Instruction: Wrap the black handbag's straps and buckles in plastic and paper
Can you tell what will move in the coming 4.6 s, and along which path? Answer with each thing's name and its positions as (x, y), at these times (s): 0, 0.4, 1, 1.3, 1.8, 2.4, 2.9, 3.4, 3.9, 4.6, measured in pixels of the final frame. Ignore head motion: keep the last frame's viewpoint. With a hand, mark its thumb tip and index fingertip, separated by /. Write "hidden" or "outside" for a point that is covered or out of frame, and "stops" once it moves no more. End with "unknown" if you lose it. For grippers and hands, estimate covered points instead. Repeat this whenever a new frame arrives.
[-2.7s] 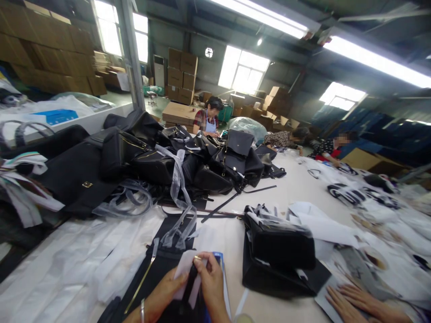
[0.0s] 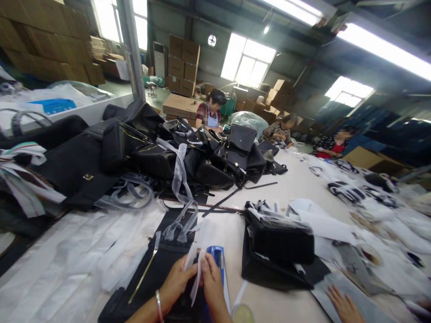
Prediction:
white wrapping paper piece: (195, 266) (194, 269) (196, 273) (201, 274) (204, 269) (208, 266) (213, 271) (206, 274) (204, 279) (205, 277)
left hand: (202, 264)/(205, 255) (201, 263)/(206, 258) (202, 264)/(204, 270) (210, 270)/(213, 274) (211, 264)/(212, 266) (210, 267)/(211, 270) (208, 282)/(217, 278) (213, 270)/(208, 267) (211, 275)/(206, 269) (211, 274)/(207, 270)
right hand: (203, 260)/(199, 252) (201, 264)/(203, 256) (204, 259)/(203, 258) (210, 262)/(210, 264) (213, 262)/(211, 257) (214, 262)/(212, 261) (219, 266)/(217, 265) (229, 294)/(229, 294) (222, 319)/outside outside

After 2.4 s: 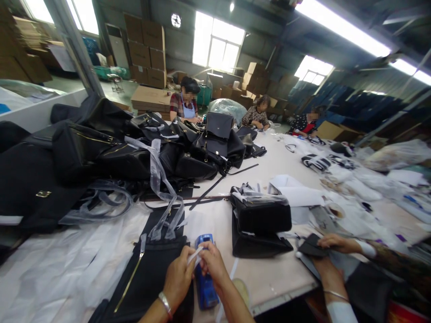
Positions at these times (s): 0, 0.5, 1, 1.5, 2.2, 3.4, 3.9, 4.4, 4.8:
white wrapping paper piece: (195, 256) (200, 259) (192, 263) (190, 269) (192, 267) (182, 259) (188, 265) (183, 263) (182, 266)
left hand: (196, 256)/(198, 258) (196, 270)/(205, 264) (198, 258)/(194, 256) (196, 263)/(193, 259) (197, 262)/(194, 260) (188, 246)/(188, 250) (191, 254)/(193, 261) (183, 263)/(191, 263) (187, 270)/(190, 270)
right hand: (201, 250)/(199, 250) (204, 253)/(204, 252) (219, 275)/(219, 275) (214, 298)/(215, 304) (225, 309)/(223, 314) (196, 243)/(192, 237) (194, 239)/(194, 245) (186, 262)/(186, 256) (186, 273)/(188, 258)

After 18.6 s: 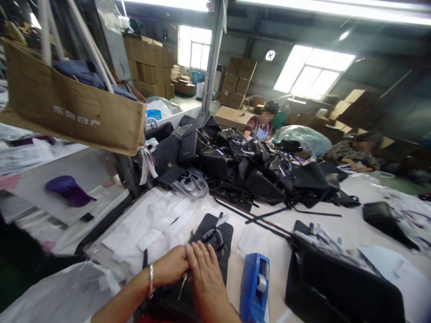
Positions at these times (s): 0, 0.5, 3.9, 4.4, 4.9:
black handbag with gold zipper: (192, 283) (201, 283) (200, 256) stops
left hand: (197, 260)/(192, 268) (171, 294)/(168, 295) unknown
right hand: (202, 270)/(193, 247) (223, 247)/(215, 243) outside/(367, 310) unknown

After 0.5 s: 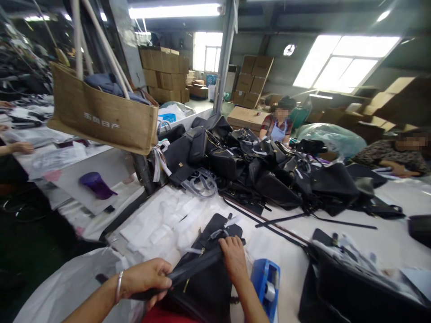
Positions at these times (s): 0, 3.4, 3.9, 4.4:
black handbag with gold zipper: (203, 280) (205, 254) stops
right hand: (227, 247)/(220, 242) outside unknown

